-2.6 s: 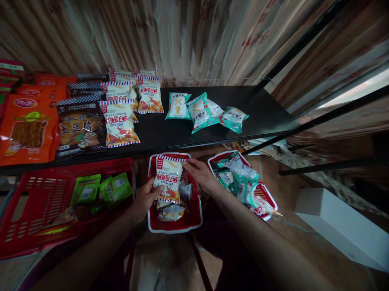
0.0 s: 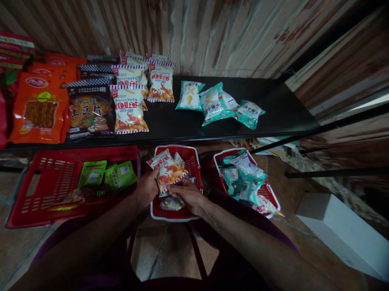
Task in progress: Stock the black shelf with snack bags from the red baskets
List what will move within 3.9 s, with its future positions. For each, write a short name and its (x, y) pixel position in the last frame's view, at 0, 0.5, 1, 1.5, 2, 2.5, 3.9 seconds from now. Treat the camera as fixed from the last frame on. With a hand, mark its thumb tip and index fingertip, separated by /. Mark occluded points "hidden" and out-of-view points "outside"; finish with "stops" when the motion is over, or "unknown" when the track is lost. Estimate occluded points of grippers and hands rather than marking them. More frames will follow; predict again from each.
cream shrimp snack bag with striped edges: (168, 171) (169, 170) (164, 173) (166, 177) (164, 178) (173, 191) (172, 172)
left hand: (160, 168)/(169, 168) (160, 164)/(165, 164) (158, 161)/(168, 162) (162, 163)/(172, 165) (168, 173)/(168, 168) (176, 188)/(178, 180) (170, 175)/(173, 173)
right hand: (166, 188)/(169, 187) (176, 187)/(176, 187) (176, 194)/(172, 191) (174, 197)/(172, 195) (167, 200)/(170, 199) (179, 168)/(176, 165) (185, 158)/(186, 153)

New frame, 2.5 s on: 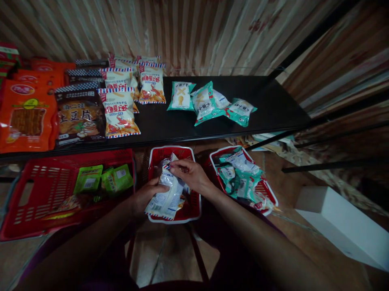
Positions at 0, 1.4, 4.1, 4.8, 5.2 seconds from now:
cream shrimp snack bag with striped edges: (167, 193) (166, 174) (156, 178) (168, 179) (162, 177)
left hand: (170, 190)/(172, 181) (163, 177)/(167, 174) unknown
right hand: (172, 169)/(169, 166) (178, 159)/(179, 154) (167, 189)/(157, 171) (169, 178)/(165, 169) (161, 178)/(163, 169)

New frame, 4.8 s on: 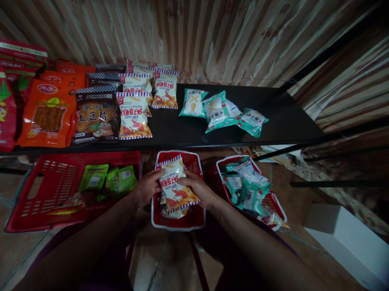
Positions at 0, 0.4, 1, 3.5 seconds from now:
cream shrimp snack bag with striped edges: (176, 184) (171, 182) (172, 178) (169, 94)
left hand: (166, 170)/(168, 170) (164, 167)/(166, 164) (166, 171)/(168, 168) (172, 105)/(162, 90)
right hand: (178, 184)/(174, 174) (171, 184)/(172, 174) (174, 178)/(173, 173) (174, 103)/(172, 97)

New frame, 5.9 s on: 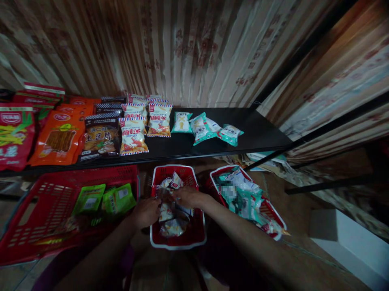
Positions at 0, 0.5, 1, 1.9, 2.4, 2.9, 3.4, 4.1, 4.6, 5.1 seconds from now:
cream shrimp snack bag with striped edges: (167, 210) (165, 205) (166, 208) (179, 198) (172, 189) (166, 186) (162, 192) (166, 204) (168, 193) (170, 194)
left hand: (159, 208)/(163, 207) (157, 200)/(161, 199) (161, 198)/(164, 196) (174, 199)/(172, 191) (159, 183)/(159, 182) unknown
right hand: (174, 203)/(174, 203) (171, 198)/(168, 194) (173, 200)/(169, 198) (179, 176)/(183, 180) (180, 173)/(185, 178) (178, 188)/(180, 187) (174, 205)/(176, 205) (170, 182)/(170, 186) (175, 176)/(176, 178) (175, 176)/(177, 178)

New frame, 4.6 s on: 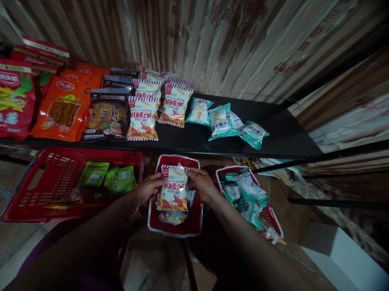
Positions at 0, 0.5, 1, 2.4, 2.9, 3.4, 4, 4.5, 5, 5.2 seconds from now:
cream shrimp snack bag with striped edges: (173, 188) (176, 189) (176, 190) (177, 184) (176, 186) (165, 174) stops
left hand: (169, 179)/(172, 177) (172, 184)/(173, 181) (171, 185)/(174, 182) (172, 191)/(174, 181) (173, 187)/(174, 182) (162, 175)/(165, 173) (162, 174)/(163, 172) (162, 174)/(162, 170) (164, 177)/(160, 170) (164, 178)/(161, 172)
right hand: (184, 171)/(184, 173) (184, 171)/(185, 174) (185, 170)/(185, 173) (187, 168)/(189, 170) (184, 169)/(185, 172) (179, 174)/(178, 178) (169, 187)/(172, 184) (174, 178)/(180, 181) (173, 181)/(175, 182) (172, 187)/(174, 189)

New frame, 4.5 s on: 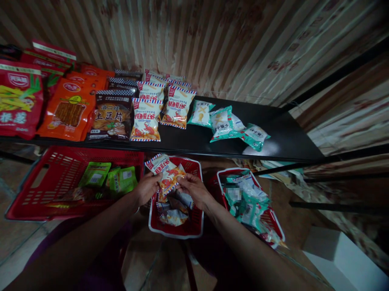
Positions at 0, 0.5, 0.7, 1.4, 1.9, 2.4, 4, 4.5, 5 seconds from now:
cream shrimp snack bag with striped edges: (167, 174) (169, 176) (169, 175) (166, 180) (164, 177) (167, 174) (166, 180) (168, 185) (170, 186)
left hand: (164, 174)/(164, 171) (166, 178)/(161, 171) (166, 179)/(163, 172) (159, 168)/(166, 174) (155, 167)/(161, 171) (153, 165)/(160, 167) (154, 166)/(158, 169) (158, 167)/(163, 170) (159, 166)/(166, 171)
right hand: (176, 178)/(182, 181) (175, 182)/(177, 182) (174, 187)/(176, 189) (170, 198)/(169, 198) (173, 187)/(171, 185) (174, 182)/(177, 178) (174, 197)/(171, 189) (177, 179)/(177, 176) (176, 180)/(175, 178)

